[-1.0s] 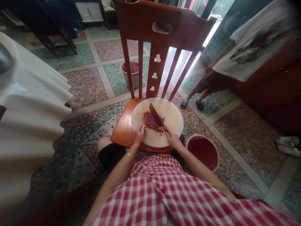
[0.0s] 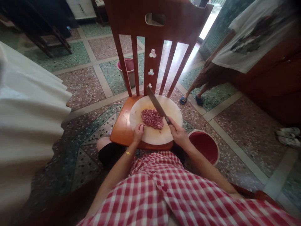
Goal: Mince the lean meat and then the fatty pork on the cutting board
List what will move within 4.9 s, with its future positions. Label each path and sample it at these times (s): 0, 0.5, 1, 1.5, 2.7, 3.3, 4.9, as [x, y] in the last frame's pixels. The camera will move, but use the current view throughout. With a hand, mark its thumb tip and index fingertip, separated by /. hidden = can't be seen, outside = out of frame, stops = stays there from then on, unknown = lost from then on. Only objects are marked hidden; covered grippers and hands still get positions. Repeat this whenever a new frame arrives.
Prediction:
steel cleaver with dark handle: [159, 106] [159, 103] [153, 119] [155, 117] [166, 141] [158, 120] [152, 108]
left hand: [142, 126]/[145, 126] [142, 126]/[145, 126] [142, 126]/[145, 127] [142, 126]/[145, 127] [135, 129]/[137, 129] [137, 128]/[139, 129] [142, 126]/[145, 126]
right hand: [170, 127]/[168, 118] [169, 128]/[168, 118] [164, 132]/[162, 125] [166, 131]/[163, 124] [186, 149]/[187, 146] [174, 122]/[176, 121] [160, 129]/[159, 121]

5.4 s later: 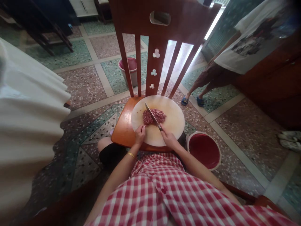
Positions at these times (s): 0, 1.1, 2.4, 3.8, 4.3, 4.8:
steel cleaver with dark handle: [153, 117] [149, 117] [147, 123] [144, 114] [144, 127] [150, 101]
left hand: [144, 126]/[147, 126] [142, 125]/[144, 128] [134, 126]/[138, 130] [131, 129]/[135, 132] unknown
right hand: [163, 130]/[160, 122] [161, 133]/[158, 124] [158, 135]/[155, 128] [160, 138]/[158, 129] [158, 141]/[155, 133] [164, 129]/[162, 119]

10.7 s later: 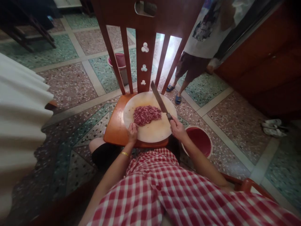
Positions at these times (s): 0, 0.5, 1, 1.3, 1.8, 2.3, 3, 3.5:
steel cleaver with dark handle: hidden [161, 106] [163, 111] [164, 110] [168, 114] [146, 116] [145, 112] [140, 102]

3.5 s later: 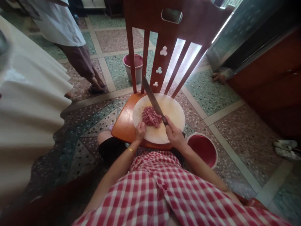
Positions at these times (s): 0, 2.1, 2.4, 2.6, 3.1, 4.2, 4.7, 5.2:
steel cleaver with dark handle: [154, 101] [150, 118] [158, 118] [164, 113] [147, 105] [163, 115] [159, 93] [152, 112]
left hand: [143, 123]/[145, 128] [125, 127]/[129, 130] [133, 120]/[137, 122] [133, 123]/[136, 124] [129, 121]/[127, 117] [150, 125]/[151, 122] [134, 112]/[135, 109] [135, 122]/[137, 119]
right hand: [166, 129]/[165, 118] [159, 131]/[157, 126] [169, 128]/[164, 129] [176, 129]/[171, 127] [160, 101]/[157, 100] [178, 107]/[177, 108] [169, 124]/[168, 111] [165, 131]/[162, 121]

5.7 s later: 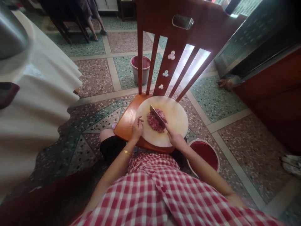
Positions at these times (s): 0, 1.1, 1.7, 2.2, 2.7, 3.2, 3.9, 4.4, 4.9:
steel cleaver with dark handle: [159, 118] [161, 115] [163, 106] [158, 114] [160, 120] [160, 111] [159, 119] [159, 107] [156, 117]
left hand: [140, 120]/[141, 116] [144, 122]/[147, 121] stops
right hand: [169, 132]/[167, 122] [171, 129]/[171, 119] [171, 127]/[171, 116] [169, 131]/[168, 121] [169, 134]/[166, 125] [170, 131]/[169, 120] [168, 134]/[166, 125] [169, 132]/[168, 121] [167, 133]/[165, 124]

